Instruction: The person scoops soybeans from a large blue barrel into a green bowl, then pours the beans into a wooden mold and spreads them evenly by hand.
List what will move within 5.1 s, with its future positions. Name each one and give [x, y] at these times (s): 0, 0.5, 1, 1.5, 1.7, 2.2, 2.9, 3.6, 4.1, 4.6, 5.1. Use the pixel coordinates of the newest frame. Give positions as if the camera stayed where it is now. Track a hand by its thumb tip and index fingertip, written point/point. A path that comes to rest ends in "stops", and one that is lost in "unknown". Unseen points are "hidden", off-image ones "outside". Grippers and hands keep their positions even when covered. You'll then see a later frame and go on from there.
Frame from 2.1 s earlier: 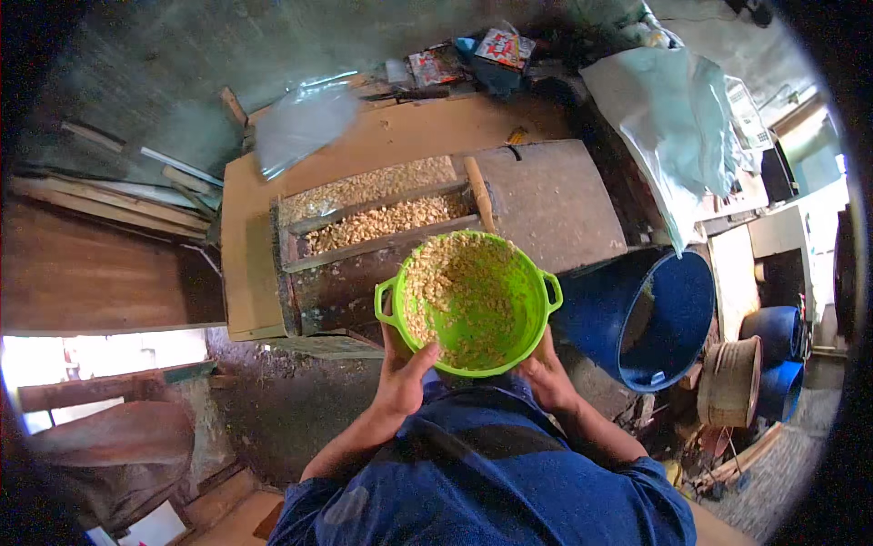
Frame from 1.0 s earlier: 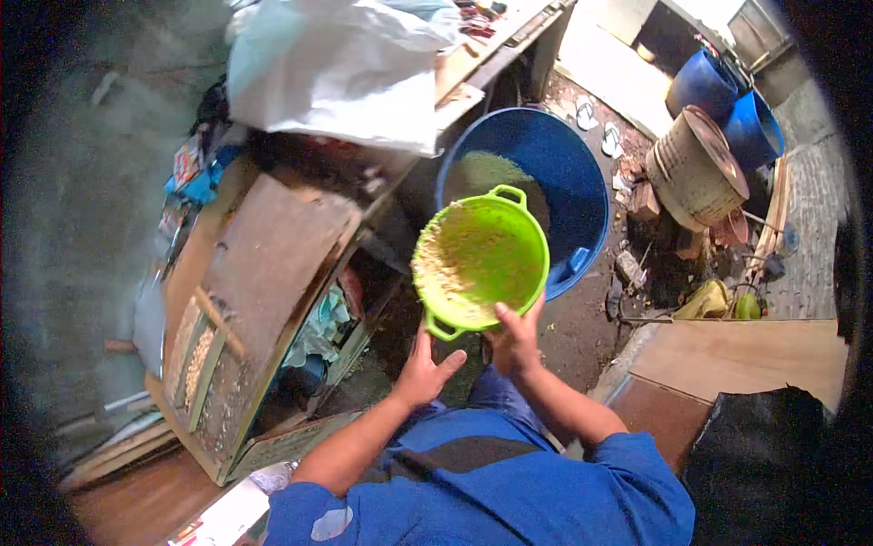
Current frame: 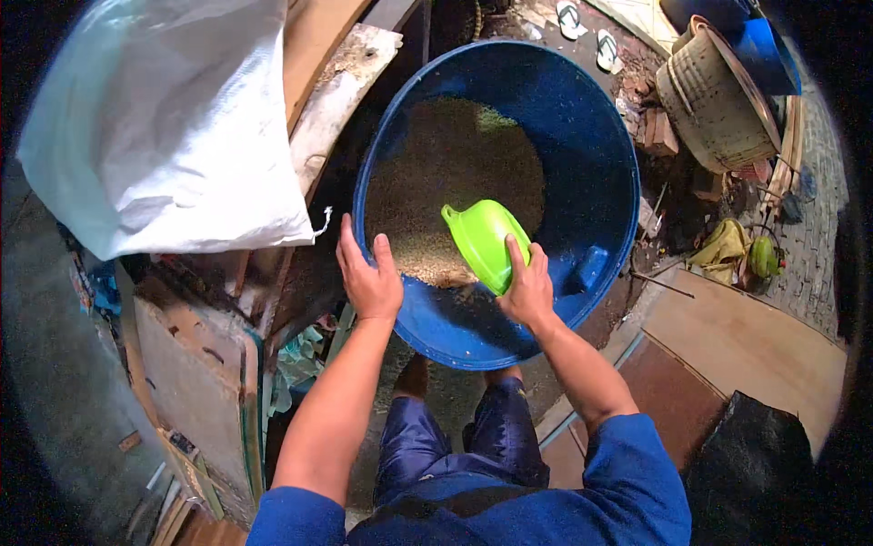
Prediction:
green plastic bowl with handles: [490, 246] [502, 214] [423, 185] [484, 136] [406, 172] [520, 203] [442, 226] [445, 188] [420, 231] [408, 247] [470, 265]
left hand: [381, 235]/[344, 215] [374, 250]/[336, 229] [375, 253]/[336, 233] unknown
right hand: [506, 286]/[512, 232] [496, 242]/[525, 202] [418, 216]/[451, 182] [462, 160]/[480, 159] [404, 191]/[414, 181] [507, 241]/[527, 211] [434, 247]/[474, 211] [436, 208]/[468, 191] [445, 239]/[458, 206] [435, 258]/[439, 214] [506, 292]/[521, 241]

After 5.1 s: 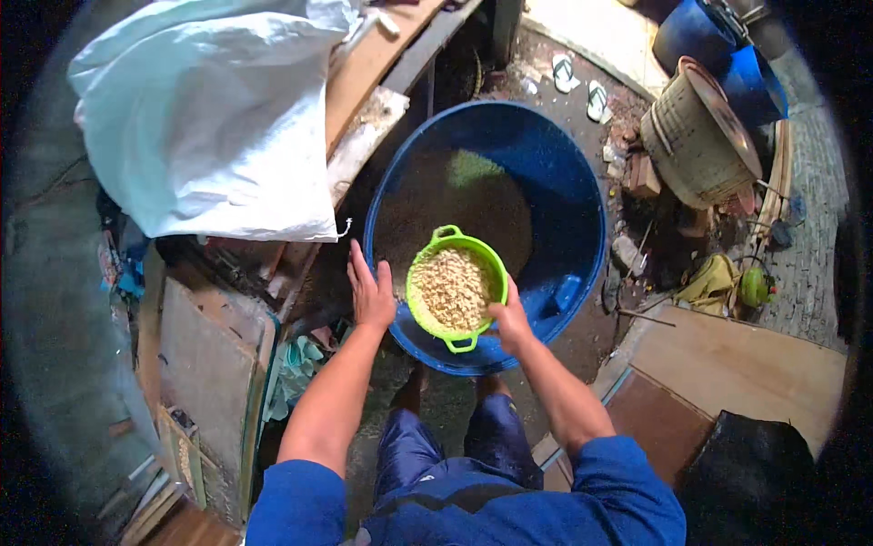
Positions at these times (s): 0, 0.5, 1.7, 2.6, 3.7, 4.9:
green plastic bowl with handles: [457, 288] [432, 371] outside [218, 523] [215, 515] [213, 487]
left hand: [386, 263]/[350, 241] [441, 442]/[399, 402] outside outside/[241, 521] [223, 531]/[232, 506] [215, 498]/[227, 472]
right hand: [486, 310]/[501, 270] [478, 420]/[490, 363] outside/[223, 496] [200, 535]/[182, 475] [198, 529]/[185, 474] [185, 498]/[184, 434]

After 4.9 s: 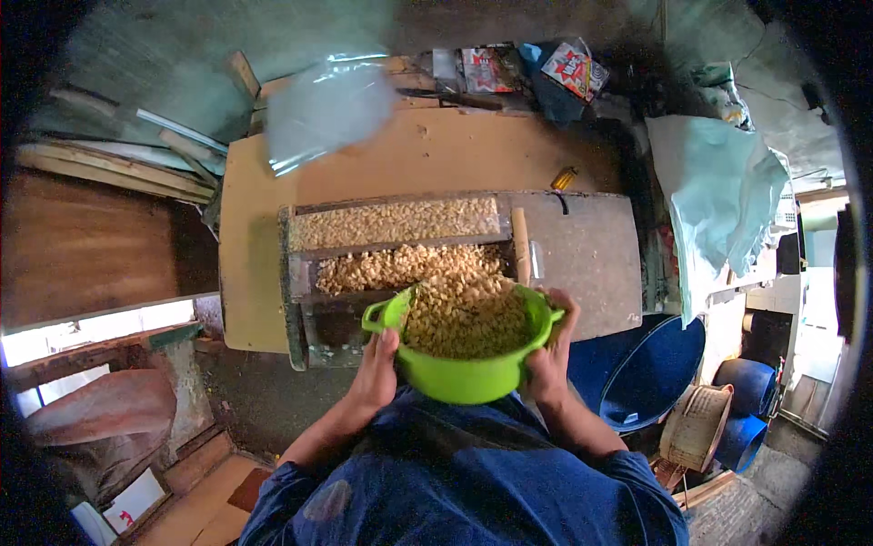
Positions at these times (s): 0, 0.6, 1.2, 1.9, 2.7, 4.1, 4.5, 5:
green plastic bowl with handles: [464, 341] [445, 346] [386, 354] [349, 348] [311, 369] [299, 378] stops
left hand: [386, 333]/[401, 311] [357, 340]/[379, 319] [307, 339]/[337, 319] [279, 336]/[313, 318] [284, 400]/[261, 364] [258, 411]/[244, 373] [253, 410]/[239, 379] [251, 412]/[239, 379]
right hand: [533, 355]/[555, 288] [509, 356]/[537, 283] [438, 362]/[479, 288] [390, 365]/[443, 289] [306, 349]/[317, 320] [342, 234]/[335, 237] [333, 265]/[326, 250] [344, 272]/[347, 260]

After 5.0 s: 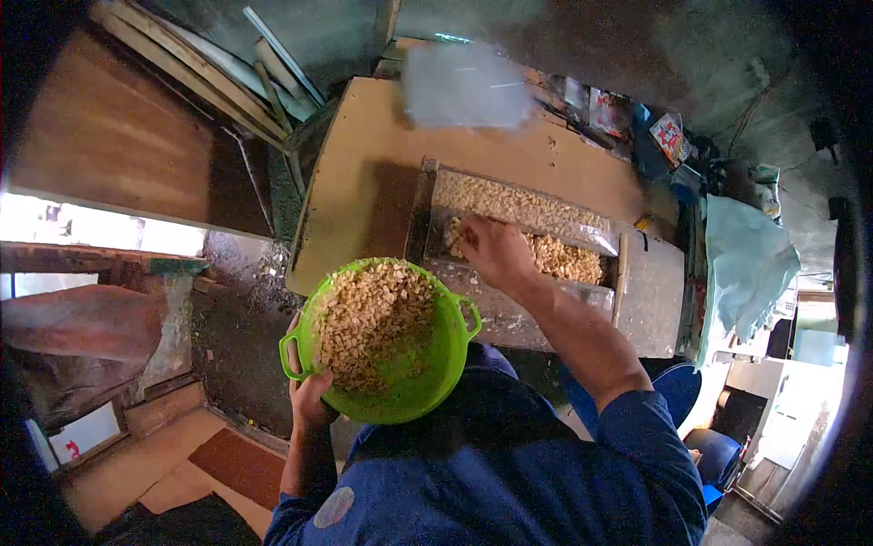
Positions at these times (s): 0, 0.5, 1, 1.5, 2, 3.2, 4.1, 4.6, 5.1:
left hand: [318, 370]/[299, 328] [321, 376]/[297, 324] [332, 372]/[305, 322] [339, 365]/[313, 306] [327, 363]/[312, 323] [320, 363]/[301, 323] [326, 364]/[303, 322] [329, 368]/[307, 322] [322, 369]/[310, 336]
right hand: [468, 243]/[470, 232] [468, 240]/[456, 235] [392, 339]/[381, 315] [355, 374]/[352, 371] [455, 237]/[448, 235] [467, 253]/[465, 237] [497, 258]/[501, 242] [511, 262]/[514, 247] [527, 265]/[528, 248]

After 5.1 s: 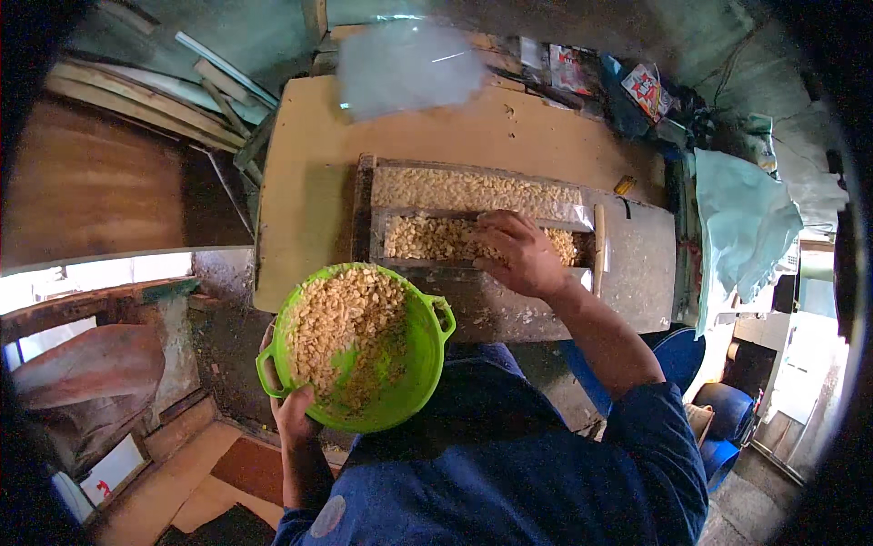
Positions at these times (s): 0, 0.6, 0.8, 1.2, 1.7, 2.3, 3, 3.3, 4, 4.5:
green plastic bowl with handles: [359, 347] [362, 349] [362, 349] [364, 353] [362, 351] [358, 352] [357, 353] [352, 352] [390, 355] [436, 347]
left hand: [296, 385]/[282, 353] [307, 392]/[280, 351] [307, 392]/[279, 355] [297, 392]/[288, 363] [300, 391]/[287, 364] [300, 391]/[285, 368] [298, 390]/[288, 372] [294, 387]/[281, 362] [347, 384]/[310, 338] [389, 378]/[356, 322]
right hand: [489, 254]/[487, 236] [504, 257]/[505, 239] [526, 253]/[529, 235] [537, 257]/[542, 238] [563, 257]/[569, 241] [516, 254]/[500, 233] [438, 236]/[417, 221] [435, 248]/[415, 238] [420, 369]/[394, 346] [426, 370]/[409, 368]

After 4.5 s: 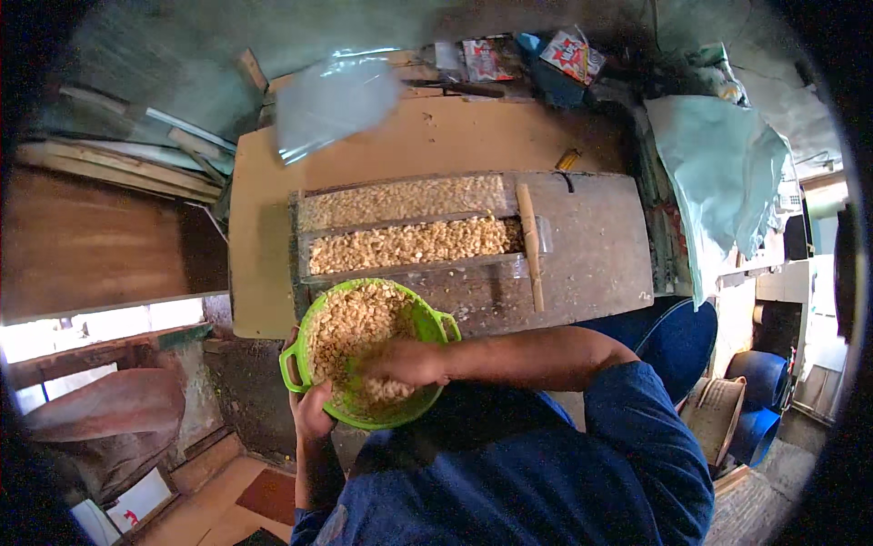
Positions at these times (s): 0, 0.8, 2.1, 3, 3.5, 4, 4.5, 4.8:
green plastic bowl with handles: [371, 354] [386, 356] [396, 355] [397, 357] [406, 351] [427, 342] [414, 351] [410, 352]
left hand: [324, 383]/[297, 336] [337, 390]/[314, 356] [347, 395]/[320, 358] [348, 397]/[319, 362] [371, 390]/[330, 352] [395, 390]/[357, 337] [385, 390]/[341, 346] [379, 392]/[329, 351]
right hand: [362, 376]/[356, 377] [492, 223]/[490, 216] [522, 248]/[517, 223] [540, 241]/[521, 223] [494, 287]/[474, 267] [376, 356]/[364, 348] [464, 241]/[457, 248] [493, 223]/[490, 219]

